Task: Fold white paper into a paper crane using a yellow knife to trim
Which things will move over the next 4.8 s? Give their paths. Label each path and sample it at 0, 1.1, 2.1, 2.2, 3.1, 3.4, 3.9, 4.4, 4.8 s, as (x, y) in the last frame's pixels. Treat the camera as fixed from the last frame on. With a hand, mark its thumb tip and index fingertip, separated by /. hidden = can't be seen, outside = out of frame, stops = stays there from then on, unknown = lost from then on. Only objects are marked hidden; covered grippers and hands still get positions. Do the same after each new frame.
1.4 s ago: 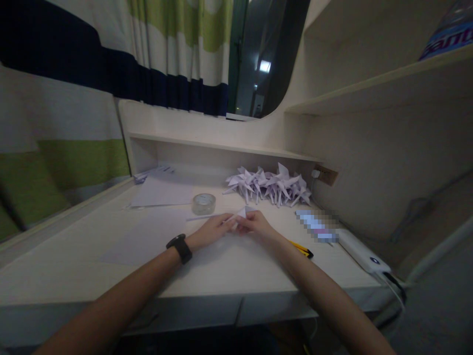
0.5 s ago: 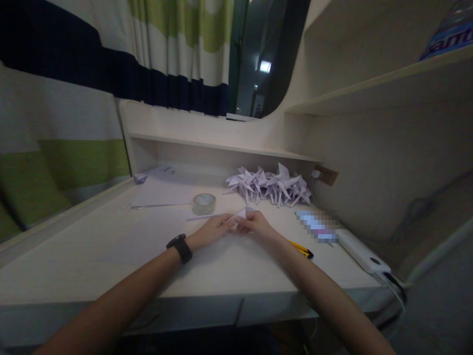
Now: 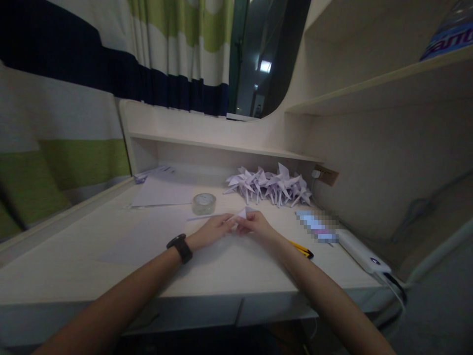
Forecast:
white paper square: (239, 216) (240, 216) (236, 213) (236, 213) (230, 208) (229, 209) (233, 210) (233, 210) (233, 202)
left hand: (236, 220)/(240, 226) (236, 220)/(240, 226) (234, 226)/(233, 210) (234, 226)/(233, 209) (220, 202)/(223, 207) (222, 203)/(220, 201) (217, 206)/(216, 206) (216, 206)/(217, 205) (210, 203)/(212, 199)
right hand: (237, 218)/(237, 227) (236, 219)/(238, 228) (240, 214)/(239, 220) (240, 214)/(240, 220) (243, 208)/(244, 217) (244, 209)/(245, 212) (250, 209)/(252, 208) (251, 212)/(251, 207) (252, 216)/(249, 198)

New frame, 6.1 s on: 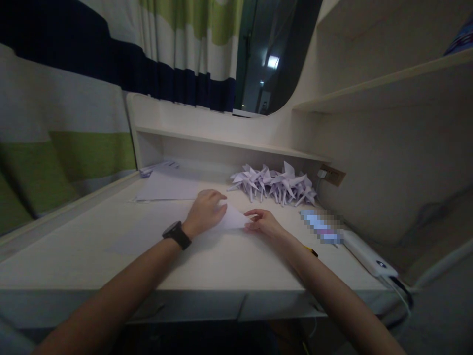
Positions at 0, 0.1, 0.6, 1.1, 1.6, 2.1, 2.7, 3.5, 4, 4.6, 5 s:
white paper square: (230, 218) (236, 223) (234, 232) (237, 232) (236, 235) (231, 238) (226, 238) (229, 240) (222, 247) (227, 235) (226, 237)
yellow utility knife: (309, 250) (309, 250) (309, 250) (284, 238) (282, 237) (274, 238) (274, 236) (279, 237) (276, 239) (287, 254) (286, 253)
left hand: (227, 207)/(229, 201) (234, 217)/(239, 211) (235, 232)/(242, 224) (236, 234)/(241, 224) (232, 231)/(245, 217) (234, 229)/(240, 218) (237, 222)/(237, 222) (235, 226)/(235, 223) (230, 232)/(239, 214) (230, 223)/(229, 218) (229, 221)/(228, 216)
right hand: (246, 226)/(246, 216) (244, 229)/(245, 218) (242, 253)/(240, 235) (273, 249)/(268, 240) (282, 240)/(279, 237) (276, 241)/(272, 237) (277, 240)/(273, 234) (280, 244)/(276, 235) (278, 246)/(274, 236) (292, 263)/(288, 247) (293, 264)/(288, 248)

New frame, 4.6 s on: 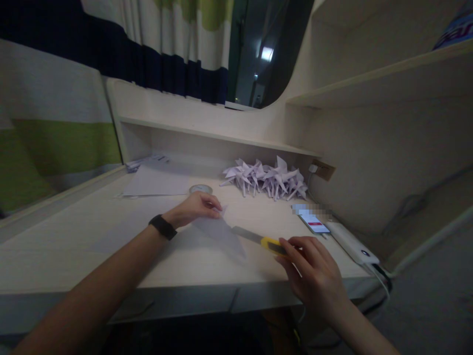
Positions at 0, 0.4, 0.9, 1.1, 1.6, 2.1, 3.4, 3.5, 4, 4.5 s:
white paper square: (219, 230) (218, 232) (216, 227) (216, 222) (216, 222) (221, 232) (222, 238) stops
yellow utility knife: (278, 247) (277, 246) (265, 235) (259, 227) (253, 228) (252, 230) (256, 244) (256, 243) (258, 244) (260, 245)
left hand: (222, 218)/(221, 213) (221, 216)/(220, 211) (222, 207)/(220, 206) (223, 203)/(222, 202) (216, 202)/(217, 204) (233, 223)/(235, 217) unknown
right hand: (283, 256)/(279, 240) (284, 256)/(279, 241) (268, 242)/(264, 231) (262, 233)/(257, 226) (249, 233)/(246, 228) (250, 233)/(247, 229) (256, 251)/(251, 244) (253, 250)/(246, 242) (245, 251)/(235, 244) (245, 255)/(237, 248)

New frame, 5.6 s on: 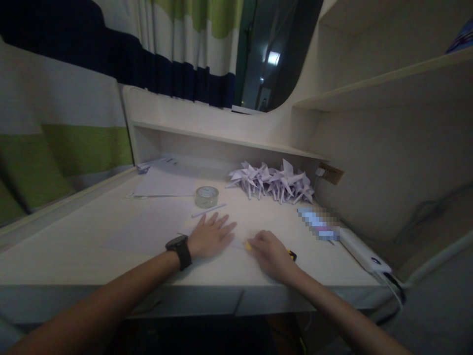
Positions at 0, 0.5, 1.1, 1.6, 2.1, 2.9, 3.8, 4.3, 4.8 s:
white paper square: (225, 244) (226, 243) (225, 244) (222, 230) (230, 223) (229, 235) (232, 246) (234, 244) (236, 235)
yellow utility knife: (265, 249) (263, 246) (260, 243) (273, 242) (275, 241) (278, 239) (277, 238) (278, 239) (272, 247)
left hand: (233, 235)/(237, 224) (232, 234)/(236, 224) (234, 237)/(236, 223) (224, 245)/(221, 251) (233, 207)/(232, 211) (213, 218)/(206, 220) (242, 230)/(247, 221) (243, 223)/(243, 221) (237, 211)/(239, 211)
right hand: (252, 249)/(248, 249) (251, 247)/(248, 248) (255, 249)/(250, 247) (271, 245)/(266, 245) (270, 244)/(265, 244) (271, 240)/(264, 236) (270, 238)/(264, 236) (269, 239)/(264, 238) (265, 248)/(261, 250)

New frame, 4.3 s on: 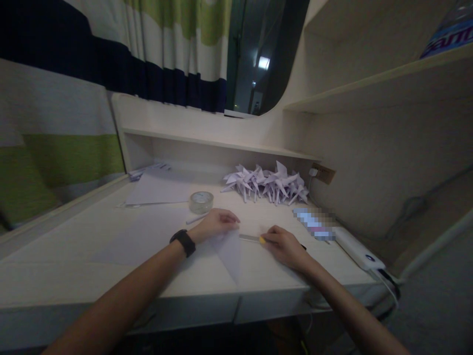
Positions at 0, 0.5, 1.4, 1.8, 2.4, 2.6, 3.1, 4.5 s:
white paper square: (229, 249) (231, 239) (234, 248) (232, 248) (230, 248) (229, 248) (230, 249) (228, 245)
yellow utility knife: (274, 242) (268, 250) (269, 252) (270, 254) (271, 253) (272, 255) (270, 253) (283, 238)
left hand: (238, 227)/(238, 225) (232, 215)/(234, 215) (241, 243)/(246, 233) (241, 243)/(246, 232) (239, 240)/(242, 229) (239, 240)/(243, 229) (239, 240)/(242, 229) (235, 231)/(236, 223)
right hand: (265, 242)/(260, 241) (261, 251)/(257, 254) (259, 252)/(258, 255) (256, 256)/(249, 249) (257, 259)/(248, 252) (256, 256)/(251, 252) (254, 253)/(251, 252) (278, 239)/(273, 239)

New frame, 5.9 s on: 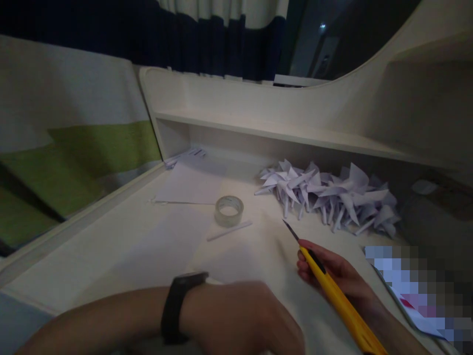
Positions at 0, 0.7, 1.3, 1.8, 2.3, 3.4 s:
white paper square: (231, 271) (245, 265) (257, 281) (272, 264) (273, 279) (272, 279)
yellow utility knife: (327, 283) (344, 268) (337, 284) (354, 286) hidden (357, 306)
left hand: outside (257, 275)/(266, 270) (265, 287)/(268, 284) (275, 267)/(277, 260) (265, 281)/(270, 278) (265, 281)/(270, 279)
right hand: (320, 281)/(302, 245) (317, 249)/(312, 247) (295, 286)/(291, 276) (291, 272)/(287, 267) unknown

